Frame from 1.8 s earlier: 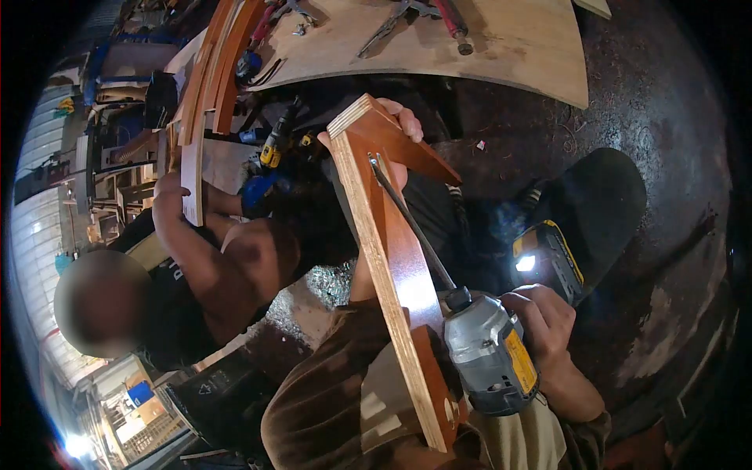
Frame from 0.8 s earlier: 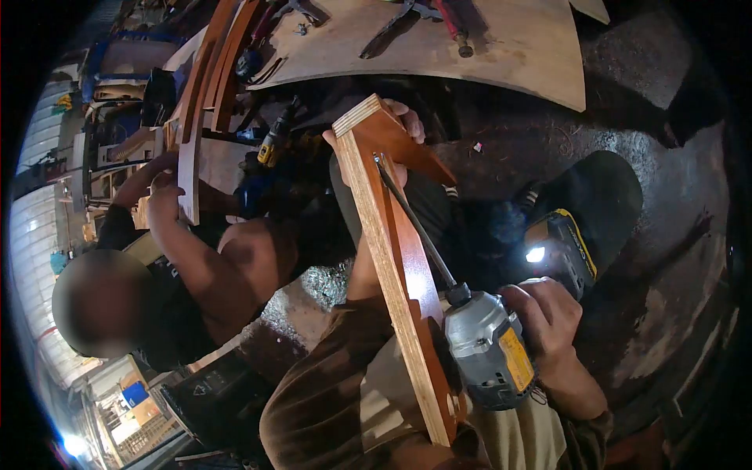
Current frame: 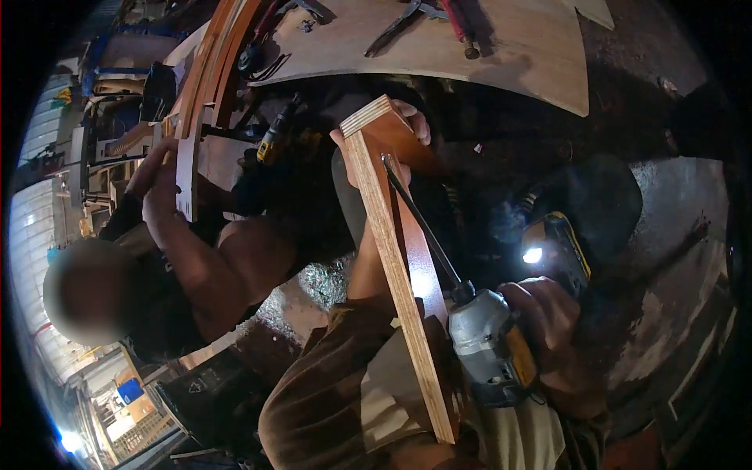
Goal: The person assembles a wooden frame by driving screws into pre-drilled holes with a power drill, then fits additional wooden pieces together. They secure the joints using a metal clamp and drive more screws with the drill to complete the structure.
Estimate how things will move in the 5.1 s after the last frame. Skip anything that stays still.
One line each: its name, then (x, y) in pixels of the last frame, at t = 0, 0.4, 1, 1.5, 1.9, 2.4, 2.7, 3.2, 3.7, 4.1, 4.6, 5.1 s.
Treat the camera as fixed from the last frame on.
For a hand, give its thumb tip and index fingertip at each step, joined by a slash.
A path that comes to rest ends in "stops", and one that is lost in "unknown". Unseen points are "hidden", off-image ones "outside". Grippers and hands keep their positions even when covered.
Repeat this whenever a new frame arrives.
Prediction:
grey and yellow impact driver: (503, 329) (503, 327) (505, 326) (505, 322) (506, 323) (520, 309) (528, 315) (559, 324) (603, 308) (494, 347) (493, 351) (573, 362)
L-shaped wooden frame: (402, 258) (402, 259) (403, 258) (405, 257) (409, 257) (432, 246) (443, 249) (462, 247) (495, 212) (375, 258) (367, 262) (217, 255)
left hand: (310, 138)/(389, 101) (314, 132)/(392, 101) (322, 134)/(398, 103) (315, 140)/(399, 105) (320, 131)/(402, 102) (337, 114)/(414, 87) (341, 108)/(416, 79) (322, 88)/(415, 60) (310, 66)/(397, 37) (249, 143)/(345, 83) (248, 145)/(345, 93) (204, 155)/(229, 117)
right hand: (500, 314)/(511, 287) (503, 313)/(509, 285) (499, 317)/(507, 283) (502, 308)/(508, 278) (502, 310)/(507, 277) (521, 299)/(525, 276) (508, 310)/(519, 267) (539, 310)/(548, 286) (536, 304)/(549, 263) (482, 345)/(496, 290) (473, 356)/(497, 299) (551, 324)/(563, 279)

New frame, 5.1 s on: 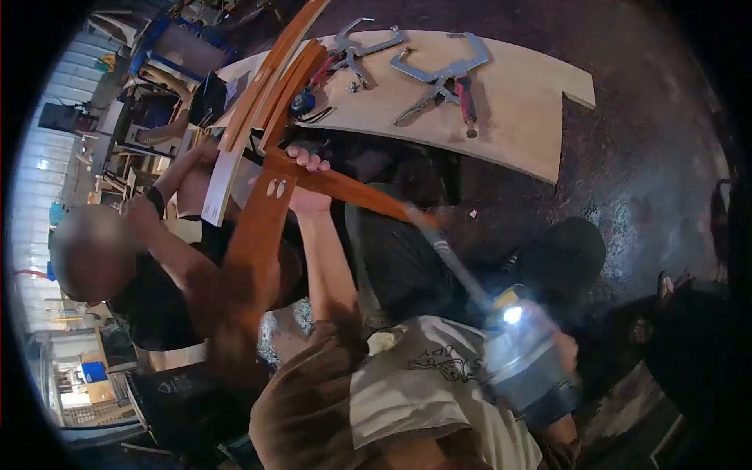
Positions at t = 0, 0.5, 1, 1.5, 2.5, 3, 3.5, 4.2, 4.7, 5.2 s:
grey and yellow impact driver: (525, 358) (553, 41) (534, 41) (537, 30) stops
L-shaped wooden frame: (255, 247) (307, 240) (325, 226) (513, 99) (481, 103) (461, 105) (460, 115) (509, 110) (495, 52) (482, 60)
left hand: (264, 168)/(294, 147) (287, 117)/(358, 102) (315, 105)/(391, 105) (375, 108)/(435, 110) (386, 136)/(396, 123) (366, 141)/(375, 129) (378, 143)/(378, 138) (280, 167)/(292, 169) (251, 125)/(247, 122) (299, 79)/(291, 81)
right hand: (507, 329)/(516, 295) (535, 23)/(548, 15) (517, 40)/(537, 35) (447, 201)/(447, 184) (443, 231)/(439, 217) (436, 231)/(432, 216) (440, 245)/(429, 230) (473, 230)/(471, 222) (480, 187)/(483, 171) (485, 188)/(494, 162)

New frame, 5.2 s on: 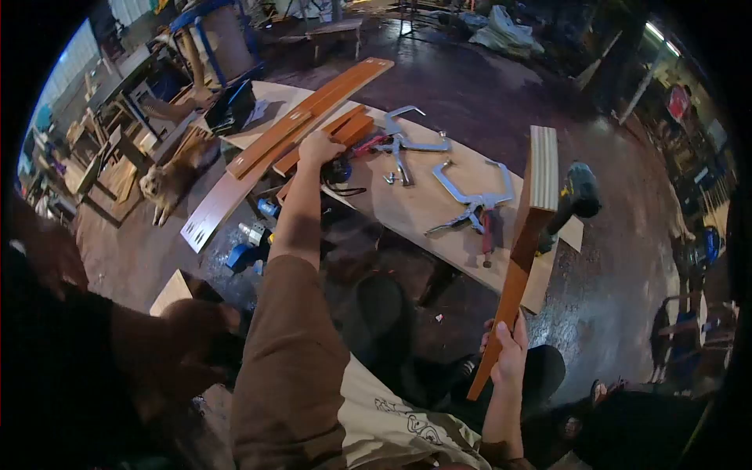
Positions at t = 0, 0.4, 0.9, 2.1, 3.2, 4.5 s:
L-shaped wooden frame: (532, 217) (531, 218) (622, 287) (528, 387) (580, 344) (589, 383)
short wooden leg piece: (335, 146) (349, 145) (497, 293) (602, 348) (669, 342) (612, 435)
left hand: (349, 147)/(337, 142) (373, 136)/(359, 122) (508, 306)/(522, 279) (615, 359)/(604, 357) (600, 331)/(584, 337) (635, 388)/(640, 362)
right hand: (501, 320)/(509, 299) (529, 335)/(540, 316) (543, 357)/(545, 340) (675, 350)/(675, 319) unknown

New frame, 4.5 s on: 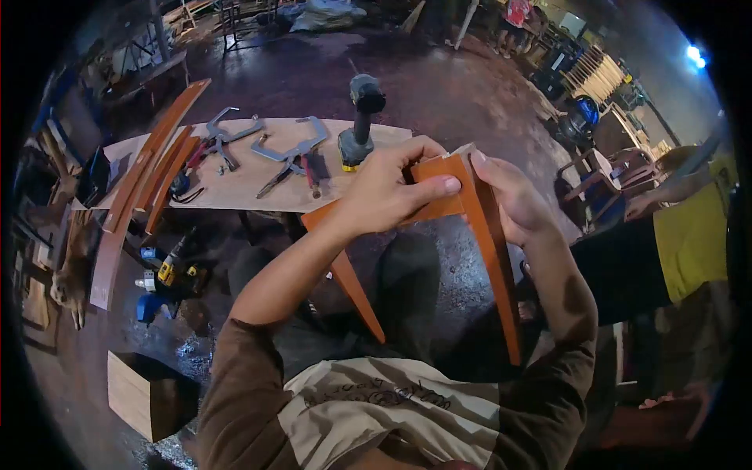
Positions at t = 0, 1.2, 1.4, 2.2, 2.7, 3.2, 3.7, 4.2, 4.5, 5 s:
L-shaped wooden frame: (394, 206) (348, 221) (343, 221) (333, 222) (333, 224) (329, 215) (244, 123) (240, 77) (256, 84) (259, 79)
short wooden leg piece: (493, 253) (489, 246) (490, 245) (481, 245) (477, 241) (469, 229) (471, 164) (375, 134) (366, 133) (368, 127)
left hand: (452, 183)/(445, 163) (452, 181)/(438, 158) (452, 181)/(438, 155) (445, 179)/(430, 154) (435, 162)/(428, 152) (409, 145)/(404, 138) (451, 68)/(431, 68) (386, 69)/(384, 51) (371, 82)/(371, 69) (378, 78)/(370, 63)
right hand: (479, 151)/(454, 169) (472, 146)/(457, 147) (469, 154)/(466, 149) (453, 187)/(461, 145) (448, 183)/(457, 145) (425, 164)/(430, 130) (459, 73)/(453, 35) (385, 90)/(404, 61) (370, 100)/(387, 74) (372, 96)/(391, 72)

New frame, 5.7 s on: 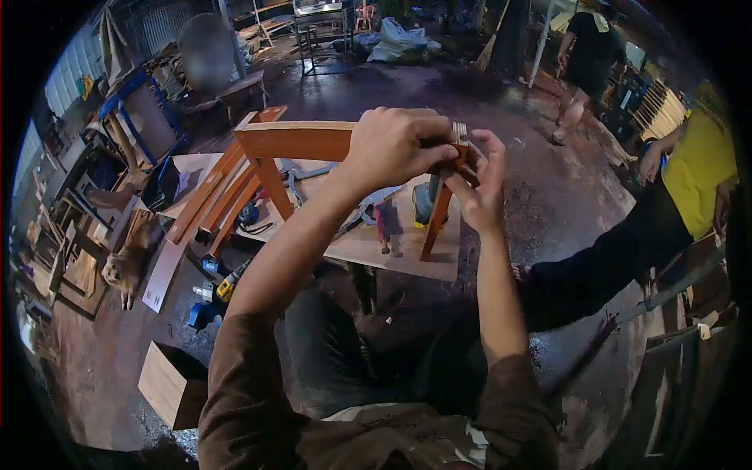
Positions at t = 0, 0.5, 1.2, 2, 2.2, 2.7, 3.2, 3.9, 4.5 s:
L-shaped wooden frame: (323, 142) (326, 142) (300, 136) (307, 136) (303, 137) (318, 140) (329, 137) stops
short wooden leg piece: (443, 197) (443, 198) (422, 209) (423, 213) (421, 212) (435, 204) (445, 196) (442, 198) (442, 191)
left hand: (450, 149)/(446, 135) (457, 152)/(450, 138) (436, 146)/(430, 138) (431, 150)/(437, 134) (434, 149)/(440, 129) (452, 144)/(448, 126) (454, 145)/(464, 116) (452, 146)/(456, 118) (449, 141)/(445, 125)
right hand: (446, 167)/(471, 134) (448, 171)/(471, 132) (441, 167)/(461, 124) (444, 164)/(468, 120) (441, 163)/(468, 117) (444, 172)/(468, 123) (443, 174)/(469, 124) (441, 166)/(465, 142) (440, 167)/(459, 143)

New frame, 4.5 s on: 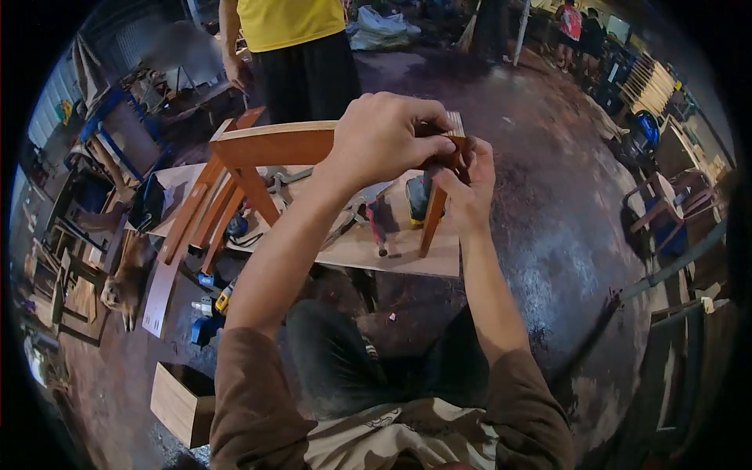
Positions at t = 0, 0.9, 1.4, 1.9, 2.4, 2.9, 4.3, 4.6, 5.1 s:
L-shaped wooden frame: (305, 145) (289, 265) (330, 383) (346, 383) (344, 380) (340, 382) (234, 333) (242, 332) (225, 335)
short wooden leg piece: (441, 194) (465, 229) (425, 344) (434, 339) (429, 324) (433, 310) (387, 219) (394, 209) (382, 194)
left hand: (446, 141)/(441, 122) (428, 276)/(455, 258) (415, 398)/(427, 396) (421, 398)/(426, 395) (424, 398)/(426, 392) (421, 397)/(429, 389) (274, 340)/(259, 312) (281, 329)/(266, 305) (265, 327)/(249, 306)
right hand: (436, 167)/(456, 138) (437, 257)/(474, 215) (416, 388)/(438, 366) (424, 388)/(439, 381) (440, 396)/(441, 364) (437, 376)/(450, 347) (411, 270)/(416, 240) (397, 248)/(406, 228) (359, 225)/(363, 201)

